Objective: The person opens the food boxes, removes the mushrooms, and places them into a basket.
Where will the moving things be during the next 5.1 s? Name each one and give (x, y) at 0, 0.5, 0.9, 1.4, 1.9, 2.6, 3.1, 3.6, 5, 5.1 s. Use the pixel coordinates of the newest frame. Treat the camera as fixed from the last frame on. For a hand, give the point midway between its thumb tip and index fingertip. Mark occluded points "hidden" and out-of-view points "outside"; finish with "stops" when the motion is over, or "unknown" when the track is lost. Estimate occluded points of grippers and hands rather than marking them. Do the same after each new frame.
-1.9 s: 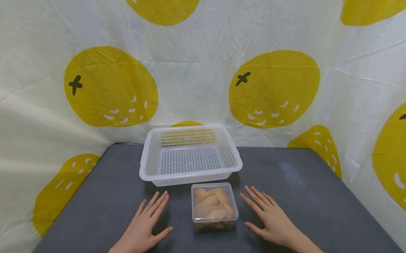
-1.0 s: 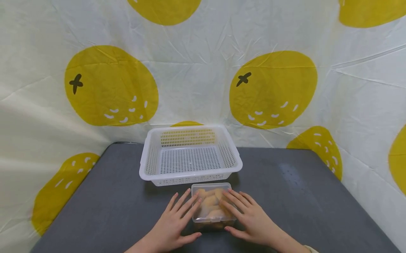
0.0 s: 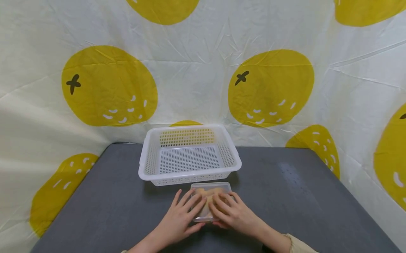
clear plastic food box lid: (213, 201) (212, 201) (212, 200) (213, 200) (212, 200) (213, 197) (213, 192) (213, 187) (212, 174) (212, 174)
left hand: (210, 213) (210, 214) (210, 214) (210, 213) (209, 213) (207, 211) (195, 207) (197, 212) unknown
right hand: (214, 214) (215, 214) (214, 214) (215, 214) (217, 212) (231, 207) (238, 197) (240, 189) (226, 209) (226, 210)

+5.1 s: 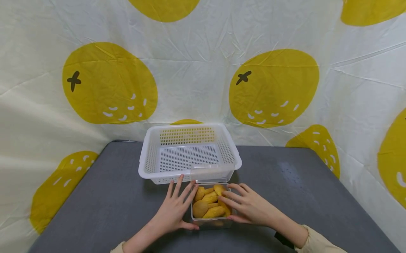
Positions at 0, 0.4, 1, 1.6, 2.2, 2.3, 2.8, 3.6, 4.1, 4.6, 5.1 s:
yellow mushroom: (219, 210) (219, 210) (220, 209) (230, 200) (245, 190) (248, 187) (257, 165) (240, 147) (223, 140) (209, 133) (197, 132)
right hand: (226, 210) (226, 211) (227, 211) (239, 202) (255, 191) (258, 189) (268, 167) (249, 147) (232, 139) (215, 132) (204, 131)

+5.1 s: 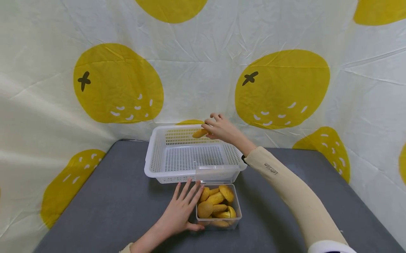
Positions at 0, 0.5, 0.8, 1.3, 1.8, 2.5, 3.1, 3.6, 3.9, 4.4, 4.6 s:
yellow mushroom: (202, 132) (211, 158) stops
right hand: (208, 131) (206, 128) (209, 129) (220, 130) (238, 144) (248, 165) (237, 191) (216, 212) (210, 218) (206, 218) (205, 217)

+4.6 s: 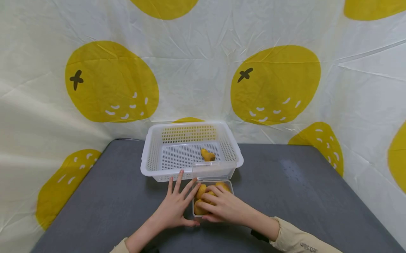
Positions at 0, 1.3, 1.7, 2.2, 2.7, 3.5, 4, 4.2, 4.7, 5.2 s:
yellow mushroom: (202, 207) (202, 205) (202, 205) (203, 204) (204, 203) (224, 189) (239, 178) (246, 170) (251, 148) (238, 135)
right hand: (203, 213) (204, 211) (205, 210) (206, 213) (207, 213) (225, 200) (241, 187) (247, 179) (252, 155) (238, 142)

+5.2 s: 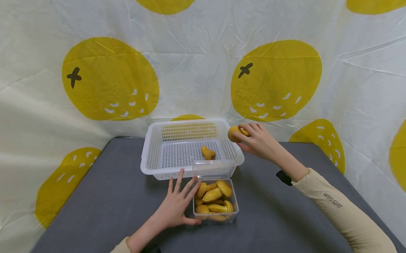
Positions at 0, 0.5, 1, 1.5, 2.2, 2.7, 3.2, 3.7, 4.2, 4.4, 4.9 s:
yellow mushroom: (239, 134) (224, 124) (211, 121) (204, 119) (207, 142) stops
right hand: (239, 140) (225, 129) (214, 126) (208, 124) (209, 124) (219, 126) (232, 137) (240, 149) (244, 165) (243, 169) (237, 182)

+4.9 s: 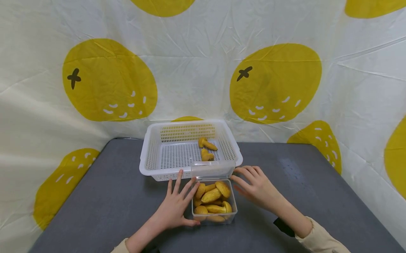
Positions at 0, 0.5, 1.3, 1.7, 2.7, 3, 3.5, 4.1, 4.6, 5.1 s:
yellow mushroom: (216, 193) (216, 193) (214, 194) (214, 195) (215, 194) (219, 194) (229, 188) (250, 175) (255, 156) (241, 141)
right hand: (236, 184) (223, 197) (217, 198) (217, 196) (218, 197) (222, 196) (232, 192) (252, 178) (257, 159) (244, 144)

